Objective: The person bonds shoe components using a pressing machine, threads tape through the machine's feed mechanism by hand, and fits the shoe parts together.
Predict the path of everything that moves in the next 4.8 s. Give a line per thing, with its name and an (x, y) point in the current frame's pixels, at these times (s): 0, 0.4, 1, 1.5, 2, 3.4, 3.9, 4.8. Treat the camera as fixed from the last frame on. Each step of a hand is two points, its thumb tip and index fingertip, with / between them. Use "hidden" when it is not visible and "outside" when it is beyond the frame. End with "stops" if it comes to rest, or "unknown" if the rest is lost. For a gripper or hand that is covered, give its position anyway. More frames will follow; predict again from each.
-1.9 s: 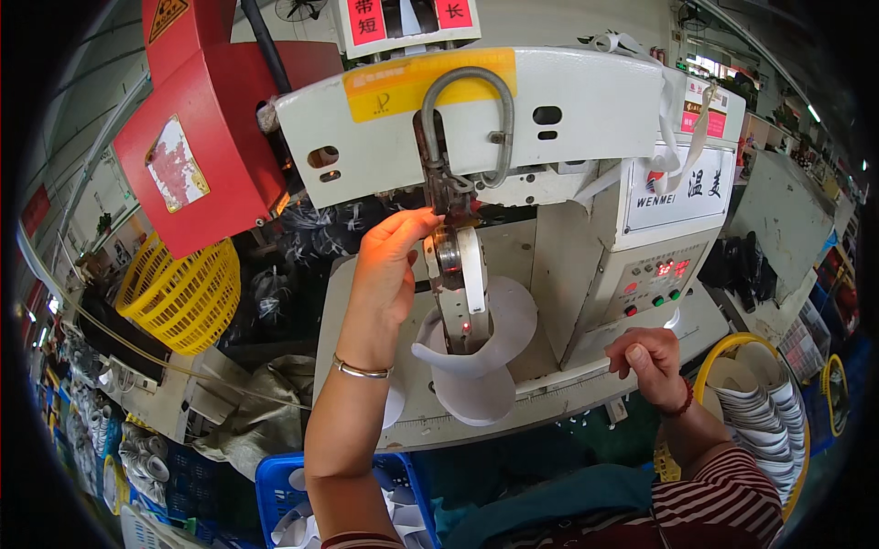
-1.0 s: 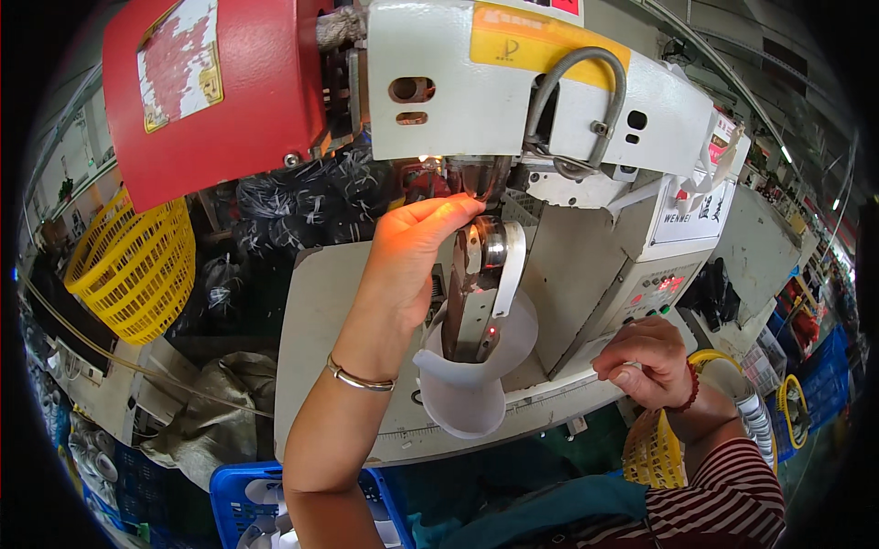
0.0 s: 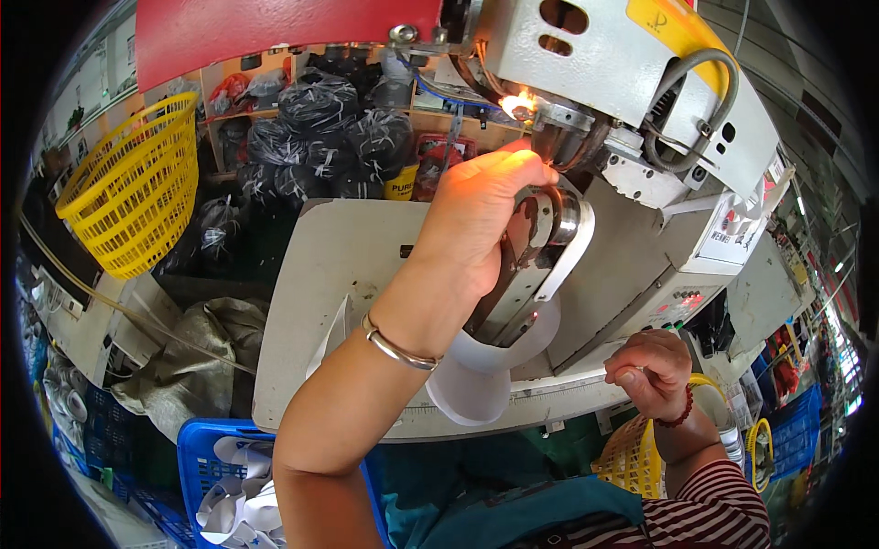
left hand: (543, 167)/(543, 153) (550, 171)/(558, 174) (546, 170)/(553, 163) (545, 170)/(555, 176) (544, 156)/(549, 162) (553, 176)/(558, 173) (542, 170)/(549, 171) (370, 320)/(374, 343)
right hand: (613, 376)/(613, 370) (617, 370)/(617, 367) (618, 369)/(617, 367) (611, 364)/(609, 364) (610, 364)/(605, 367) (606, 363)/(600, 369) (596, 222)/(578, 215) (552, 173)/(525, 166)

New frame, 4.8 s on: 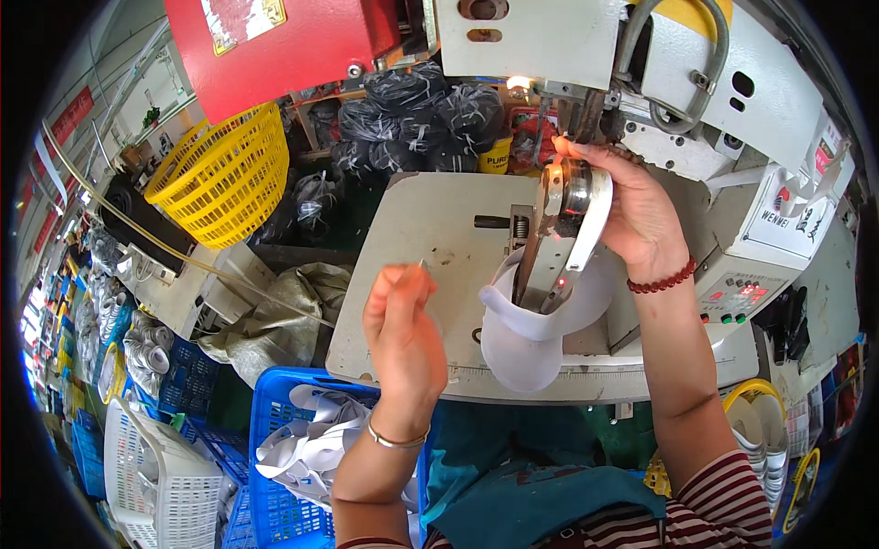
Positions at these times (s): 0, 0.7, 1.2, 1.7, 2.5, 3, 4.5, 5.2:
left hand: (412, 275)/(416, 295) (405, 356)/(404, 375) (405, 366)/(410, 380) (397, 378)/(400, 391) (401, 380)/(407, 391) (418, 329)/(424, 333) (535, 148)/(560, 157) (557, 148)/(567, 156)
right hand: (586, 144)/(563, 138) (591, 147)/(563, 140) (583, 150)/(557, 146) (595, 155)/(570, 153) (582, 151)/(563, 151) (579, 148)/(549, 146) outside outside

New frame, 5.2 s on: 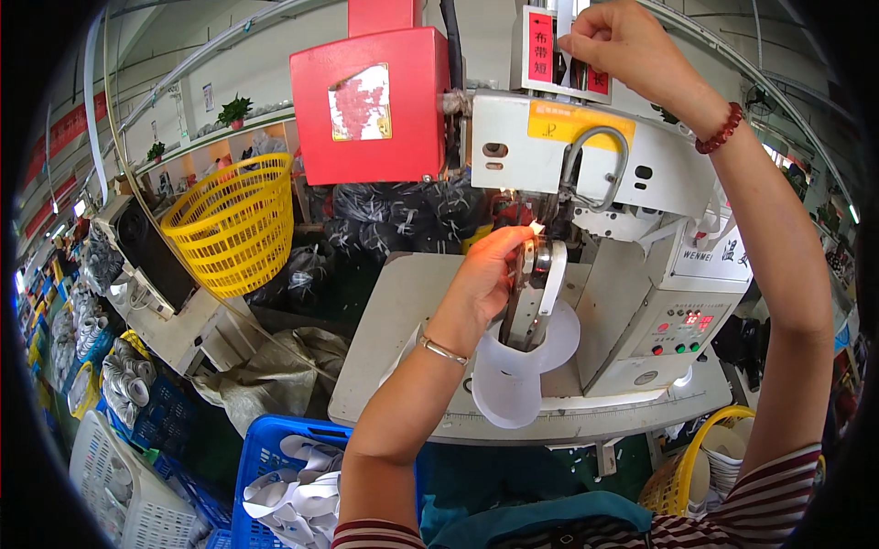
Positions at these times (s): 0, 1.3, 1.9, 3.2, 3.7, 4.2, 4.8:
white fabric tape strip: (564, 27) (581, 59) (576, 63) (527, 226) (534, 232) (543, 228) (542, 227)
left hand: (533, 230)/(540, 236) (535, 224)/(536, 224) (536, 228)/(536, 223) (518, 232)/(516, 232) (514, 226)/(530, 219) (542, 223)/(553, 222) (540, 223)/(549, 221)
right hand: (571, 43)/(580, 58) (589, 42)/(599, 60) (582, 45)/(589, 63) (585, 64)/(595, 80) (577, 64)/(585, 77) stops

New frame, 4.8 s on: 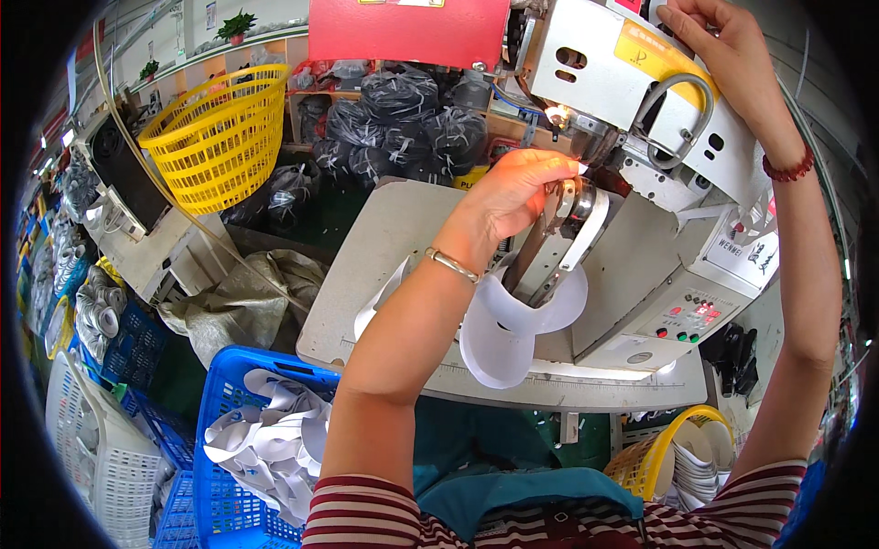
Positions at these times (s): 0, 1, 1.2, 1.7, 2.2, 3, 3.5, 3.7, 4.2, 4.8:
white fabric tape strip: (581, 169) (666, 10) (668, 9) (668, 14) outside outside outside outside outside outside
left hand: (574, 165)/(581, 165) (569, 166)/(575, 167) (576, 167)/(579, 170) (578, 164)/(580, 167) (578, 171)/(579, 176) (576, 167)/(579, 174) (575, 168)/(580, 172) (576, 169)/(581, 173) (574, 168)/(577, 173) (565, 174)/(568, 178)
right hand: (663, 11)/(668, 27) (680, 1)/(680, 6) outside/(683, 3) outside outside (662, 3)/(662, 8) (659, 24)/(671, 26) (663, 23)/(678, 22) (651, 20)/(662, 22) (641, 17)/(652, 17)

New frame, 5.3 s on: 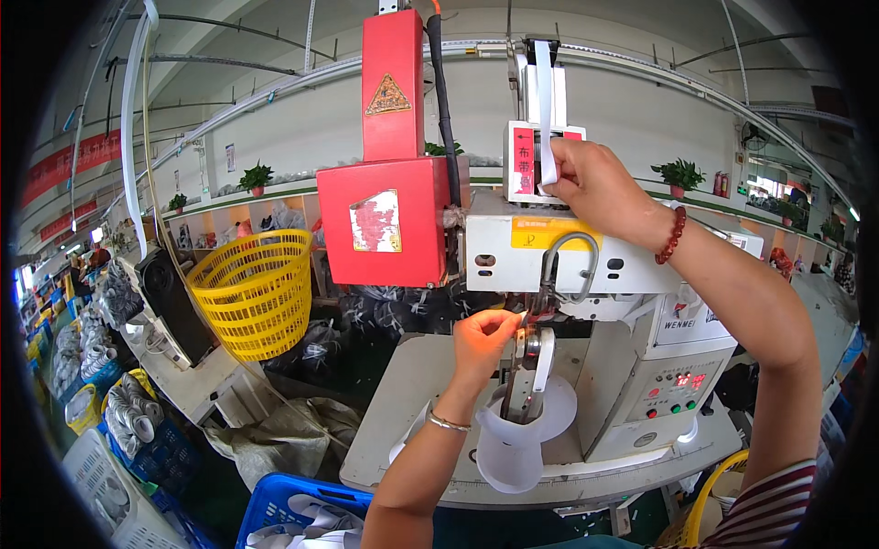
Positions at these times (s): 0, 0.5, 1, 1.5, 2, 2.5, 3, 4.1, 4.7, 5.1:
white fabric tape strip: (547, 130) (535, 144) (538, 135) (537, 136) (537, 140) (502, 335) (501, 341) (492, 357) (482, 386) (545, 157)
left hand: (518, 318)/(518, 320) (507, 327)/(506, 327) (507, 332)/(505, 331) (506, 341)/(504, 341) (488, 356)/(485, 357) (475, 365)/(471, 360) (471, 365)/(476, 368) (456, 390)/(468, 386) (460, 387)/(474, 383) (475, 388)/(486, 389)
right hand: (551, 187)/(558, 180) (555, 186)/(558, 185) (547, 185)/(559, 180) (551, 181)/(547, 142) (548, 169)/(562, 162) (561, 171)/(578, 166) (563, 164)/(572, 155) (552, 126)/(561, 135) (552, 141)/(560, 150) (551, 145)/(557, 152)

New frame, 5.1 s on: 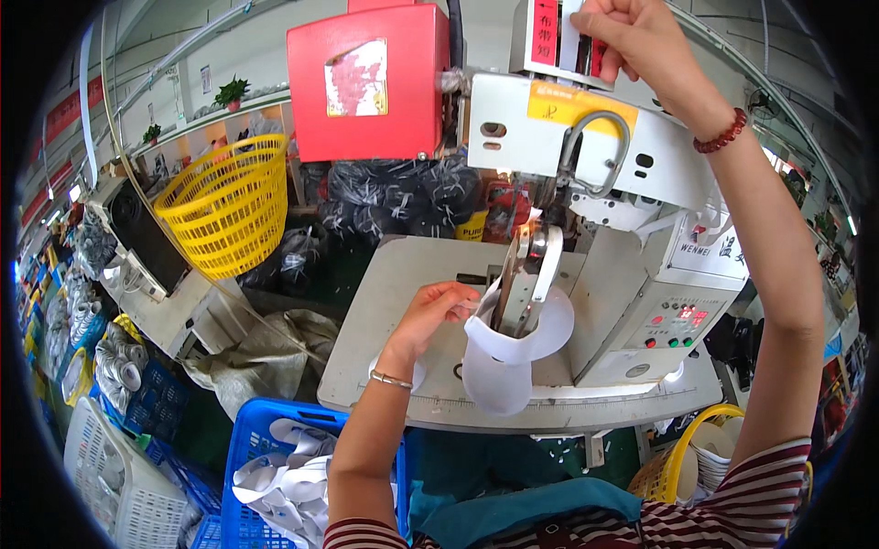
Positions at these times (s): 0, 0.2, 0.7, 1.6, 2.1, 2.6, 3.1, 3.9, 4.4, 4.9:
white fabric tape strip: (570, 36) (579, 27) (581, 30) (583, 31) (588, 22) (592, 40) (601, 49) (595, 54) (589, 51) (596, 54)
left hand: (465, 293)/(477, 295) (494, 285)/(505, 269) (509, 264)/(523, 265) (517, 239)/(531, 239) (523, 220)/(534, 223) (519, 231)/(530, 230) (524, 223)/(532, 216) (524, 214)/(528, 218) stops
right hand: (582, 19)/(589, 27) (586, 21)/(591, 6) (587, 25)/outside outside outside (654, 10)/outside outside outside outside outside

